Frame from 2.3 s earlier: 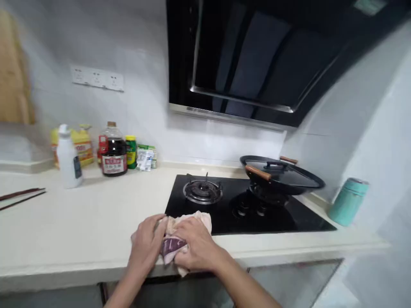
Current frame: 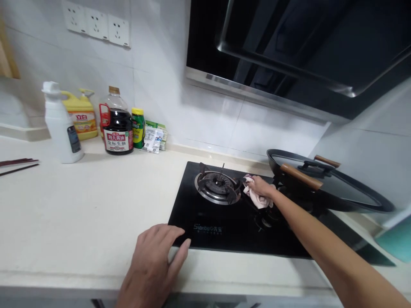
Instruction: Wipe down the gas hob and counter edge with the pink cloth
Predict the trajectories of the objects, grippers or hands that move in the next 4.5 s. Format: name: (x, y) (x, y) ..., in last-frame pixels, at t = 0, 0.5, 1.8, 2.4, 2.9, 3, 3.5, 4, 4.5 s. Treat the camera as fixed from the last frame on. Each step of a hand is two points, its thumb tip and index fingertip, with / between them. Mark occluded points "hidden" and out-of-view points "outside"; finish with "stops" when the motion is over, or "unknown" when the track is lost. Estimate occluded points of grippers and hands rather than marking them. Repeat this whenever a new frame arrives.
pink cloth with purple patch: hidden (253, 207) (280, 273) (282, 214) (276, 219) (281, 226) (269, 226) (212, 247) (301, 237)
left hand: (188, 243)/(186, 236) (185, 243)/(185, 238) (182, 233)/(177, 228) (183, 234)/(180, 228) (183, 236)/(181, 230) (184, 237)/(181, 230) (185, 239)/(183, 234) (182, 230)/(180, 225) (182, 230)/(178, 227)

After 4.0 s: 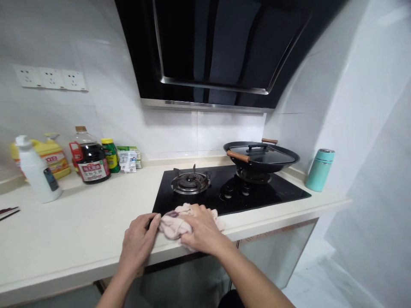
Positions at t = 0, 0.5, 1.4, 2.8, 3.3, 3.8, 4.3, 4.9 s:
pink cloth with purple patch: (184, 222) (250, 199) (253, 186) (197, 226) (197, 236) (212, 236) (214, 241) (61, 285)
left hand: (159, 216)/(160, 217) (159, 217)/(159, 219) (163, 219)/(161, 221) (166, 219)/(167, 217) (201, 241)/(199, 220) (238, 252)/(234, 230) (224, 245)/(230, 230) (70, 300)/(83, 261)
right hand: (182, 237)/(178, 217) (254, 202)/(254, 196) (253, 188)/(249, 183) (183, 241)/(187, 222) (248, 205)/(244, 205) (251, 227)/(247, 219) (254, 234)/(249, 221) (253, 235)/(249, 220)

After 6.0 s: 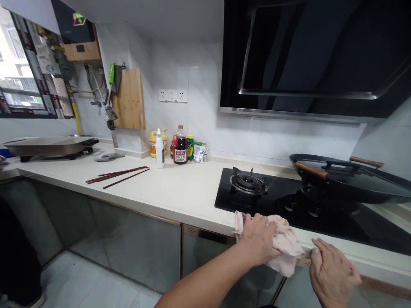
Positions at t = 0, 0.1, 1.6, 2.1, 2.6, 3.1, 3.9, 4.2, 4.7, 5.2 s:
pink cloth with purple patch: (273, 240) (262, 234) (219, 224) (181, 215) (158, 206) (228, 227) (221, 223) (199, 215) (257, 234) (287, 239)
left hand: (288, 250)/(275, 228) (270, 239)/(258, 224) (237, 236)/(227, 218) (185, 222)/(186, 207) (162, 216)/(163, 201) (232, 228)/(235, 219) (221, 224)/(226, 217) (201, 218)/(204, 208) (263, 233)/(268, 226) (278, 254)/(289, 235)

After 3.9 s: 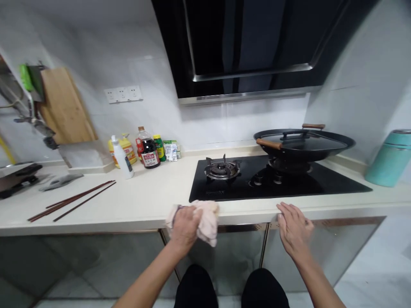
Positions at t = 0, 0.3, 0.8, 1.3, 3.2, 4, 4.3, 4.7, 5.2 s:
pink cloth with purple patch: (198, 219) (175, 218) (233, 218) (256, 216) (296, 208) (287, 211) (285, 209) (303, 197) (253, 201)
left hand: (198, 220)/(201, 212) (177, 221)/(179, 210) (238, 216)/(241, 208) (251, 231)/(257, 212) (200, 208)/(207, 204) (210, 206)/(209, 199) (211, 207)/(208, 197) stops
right hand: (282, 217)/(278, 207) (282, 214)/(278, 205) (282, 216)/(279, 207) (252, 226)/(253, 208) (286, 221)/(280, 201) (275, 224)/(268, 201) (283, 217)/(270, 205) (303, 189)/(306, 176) (250, 196)/(249, 189)

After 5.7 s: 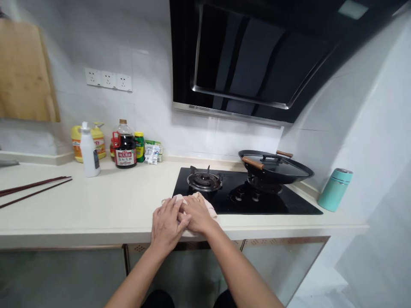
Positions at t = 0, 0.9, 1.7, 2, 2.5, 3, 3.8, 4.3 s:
pink cloth with purple patch: (193, 208) (239, 223) (295, 218) (274, 219) (204, 229) (208, 217) (236, 218) (169, 221)
left hand: (187, 214)/(182, 200) (189, 213)/(184, 208) (188, 214)/(184, 207) (189, 213)/(184, 207) (186, 214)/(185, 210) (183, 214)/(185, 211) (252, 234)/(246, 214) (164, 225)/(165, 213)
right hand: (176, 213)/(174, 206) (234, 220)/(237, 219) (298, 211)/(297, 210) (278, 216)/(277, 215) (205, 217)/(204, 222) (224, 201)/(222, 200) (256, 227)/(253, 218) (255, 229)/(251, 221)

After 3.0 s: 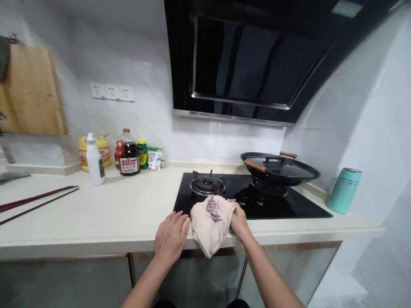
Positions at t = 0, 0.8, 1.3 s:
pink cloth with purple patch: (211, 222) (240, 223) (173, 227)
left hand: (187, 221)/(188, 217) (257, 240)/(251, 218) (168, 231)/(168, 220)
right hand: (228, 206)/(225, 205) (262, 232)/(258, 223) (260, 234)/(256, 225)

